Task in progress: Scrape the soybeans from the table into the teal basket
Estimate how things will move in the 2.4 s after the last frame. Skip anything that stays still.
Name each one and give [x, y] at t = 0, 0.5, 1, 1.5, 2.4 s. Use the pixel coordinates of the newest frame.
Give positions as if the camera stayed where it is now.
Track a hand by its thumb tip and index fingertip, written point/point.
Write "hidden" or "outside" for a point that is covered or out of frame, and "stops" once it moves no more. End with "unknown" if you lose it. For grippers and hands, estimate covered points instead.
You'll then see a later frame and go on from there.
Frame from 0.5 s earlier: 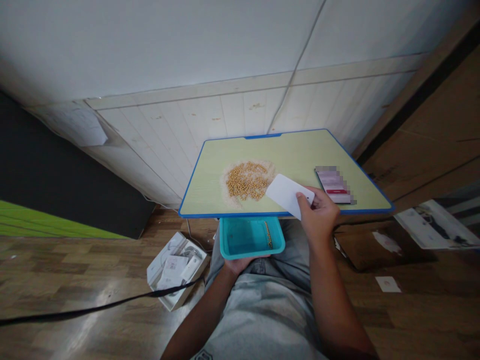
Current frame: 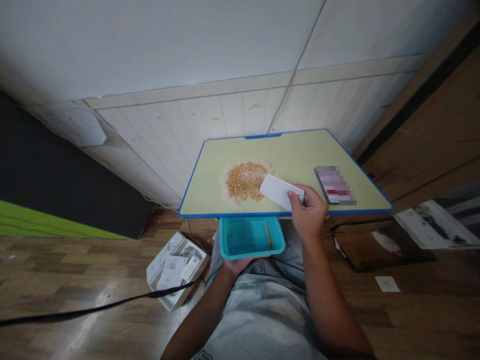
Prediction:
white rectangular scraper card: [282, 193] [282, 195] [283, 198] [276, 201] [294, 198]
small batch of soybeans: [262, 192] [260, 202] [259, 206] [259, 209] hidden
right hand: [289, 191]/[288, 189] [290, 193]/[288, 190] [291, 194]/[291, 192] [283, 197]/[283, 197] [302, 194]/[303, 193]

